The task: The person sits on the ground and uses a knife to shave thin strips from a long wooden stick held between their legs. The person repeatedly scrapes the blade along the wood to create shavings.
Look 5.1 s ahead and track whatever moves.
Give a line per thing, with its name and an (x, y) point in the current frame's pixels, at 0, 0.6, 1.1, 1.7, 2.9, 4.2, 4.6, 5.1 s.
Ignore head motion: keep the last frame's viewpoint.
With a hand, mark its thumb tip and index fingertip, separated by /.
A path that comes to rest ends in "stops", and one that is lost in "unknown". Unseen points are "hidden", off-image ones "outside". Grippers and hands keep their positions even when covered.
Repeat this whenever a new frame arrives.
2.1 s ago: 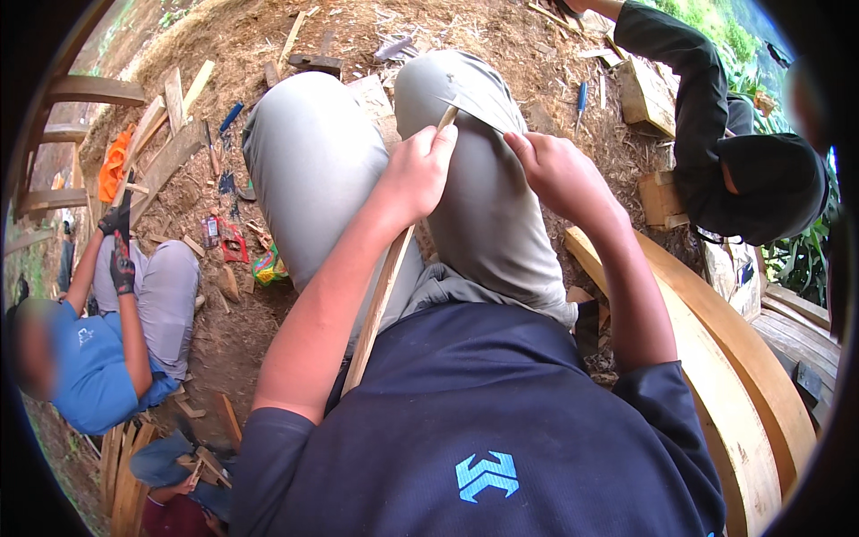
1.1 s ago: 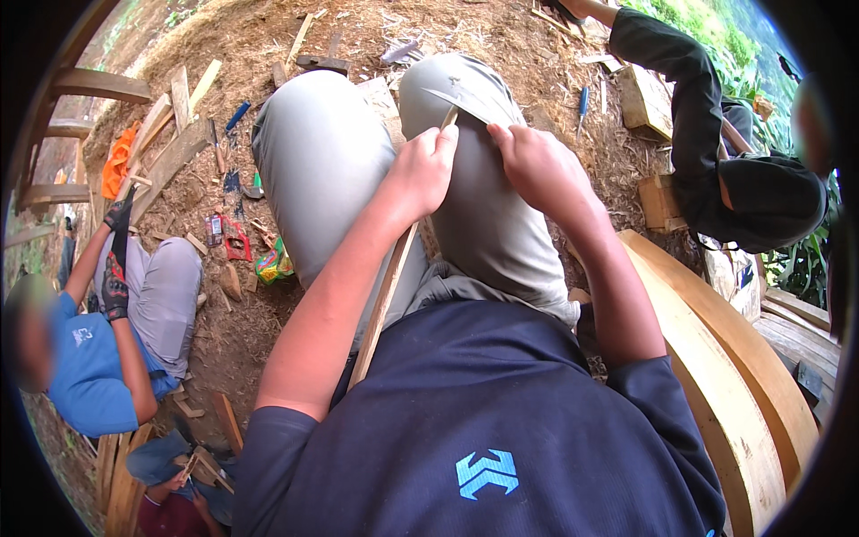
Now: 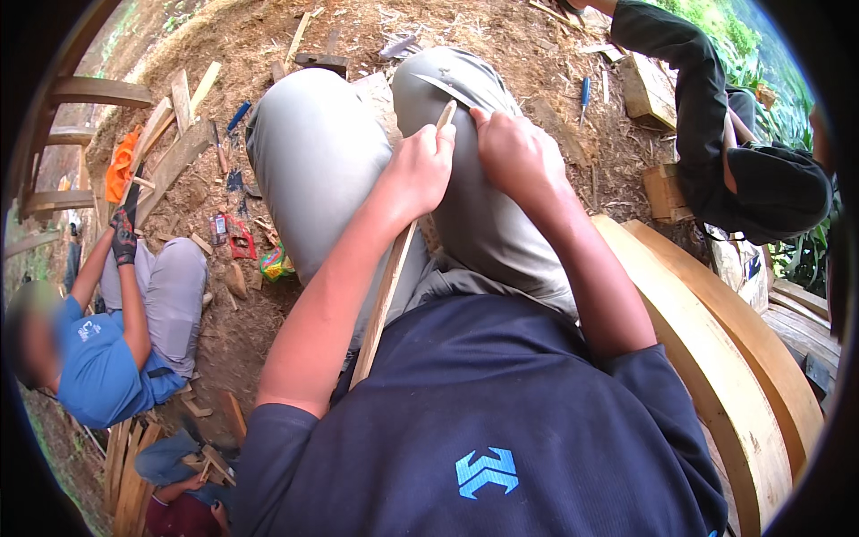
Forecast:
knife with wooden handle: (481, 111) (512, 122) (497, 126) (483, 125) (482, 125) (489, 125) (497, 131) (478, 124)
left hand: (451, 126)/(437, 150) (456, 122)/(453, 147) (447, 121)/(438, 139) (441, 119)/(430, 141) (429, 123)/(431, 138) (435, 122)/(443, 149) stops
right hand: (476, 114)/(497, 144) (508, 130)/(533, 144) (495, 132)/(516, 152) (477, 128)/(496, 149) (479, 135)/(506, 161) (490, 131)/(513, 152) (495, 141)/(526, 162) (478, 128)/(501, 160)

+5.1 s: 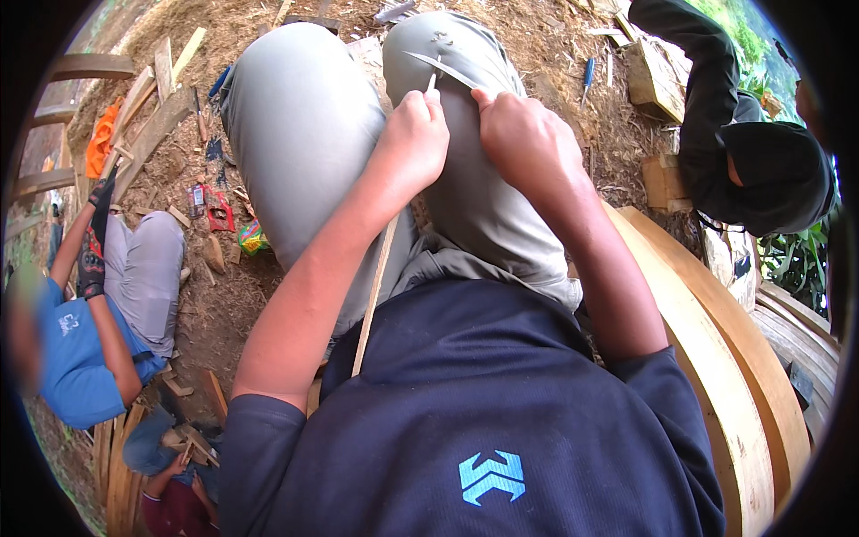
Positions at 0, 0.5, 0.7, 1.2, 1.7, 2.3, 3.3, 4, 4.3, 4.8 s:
long pointed wooden stick: (391, 228) (380, 222) (373, 222) (366, 234) (360, 209) (387, 216) (426, 247) (424, 252) (425, 249) (436, 261)
knife with wooden handle: (481, 91) (464, 88) (465, 92) (487, 78) (502, 105) (530, 59) (495, 97) (481, 80) (501, 102) (474, 96)
left hand: (434, 92)/(425, 115) (423, 91)/(417, 112) (418, 94)/(412, 114) (404, 111)/(409, 136) (398, 76)/(403, 102) (432, 87)/(430, 108) (464, 101)/(446, 115) (462, 113)/(446, 131) (466, 112)/(450, 127) (468, 119)/(449, 134)
right hand: (482, 95)/(503, 132) (459, 92)/(480, 128) (457, 89)/(475, 124) (480, 78)/(493, 108) (502, 100)/(520, 132) (531, 56)/(556, 91) (510, 96)/(538, 130) (489, 81)/(515, 111) (516, 98)/(547, 136) (497, 91)/(525, 121)

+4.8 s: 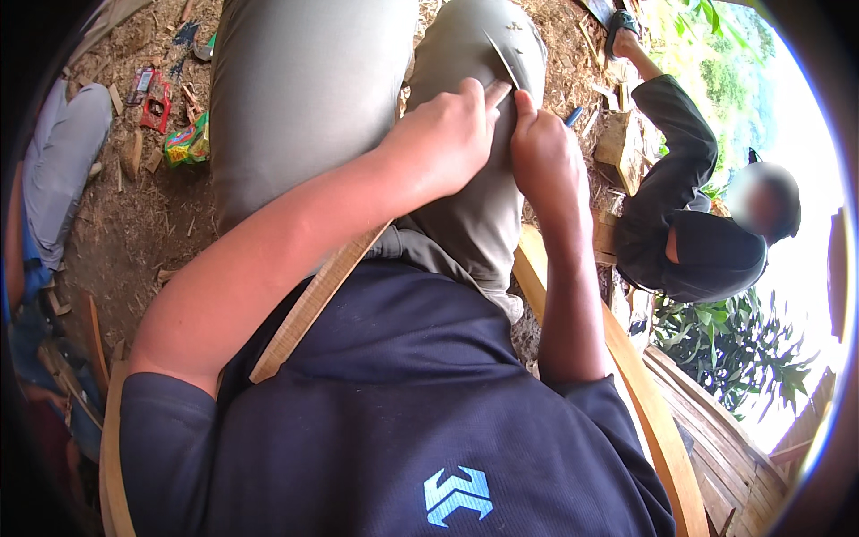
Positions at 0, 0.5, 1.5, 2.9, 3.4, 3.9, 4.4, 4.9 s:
long pointed wooden stick: (372, 234) (368, 218) (404, 82) (393, 87) stops
knife with wooden handle: (519, 93) (556, 97) (669, 107) (504, 39) stops
black smartphone: hidden hidden hidden (198, 287) (191, 284) (98, 184) outside (530, 96)
left hand: (491, 108)/(460, 113) (495, 96)/(464, 105) (574, 46)/(561, 20) (190, 269)/(173, 304) (186, 269)/(161, 300) (117, 180)/(87, 174) (84, 69)/(118, 19) (188, 74)/(194, 81)
right hand: (527, 98)/(529, 135) (563, 95)/(546, 133) (642, 105)/(637, 112) (601, 65)/(623, 46) (607, 57)/(630, 34) (106, 235)/(133, 127) (606, 41)/outside (532, 110)/(536, 94)

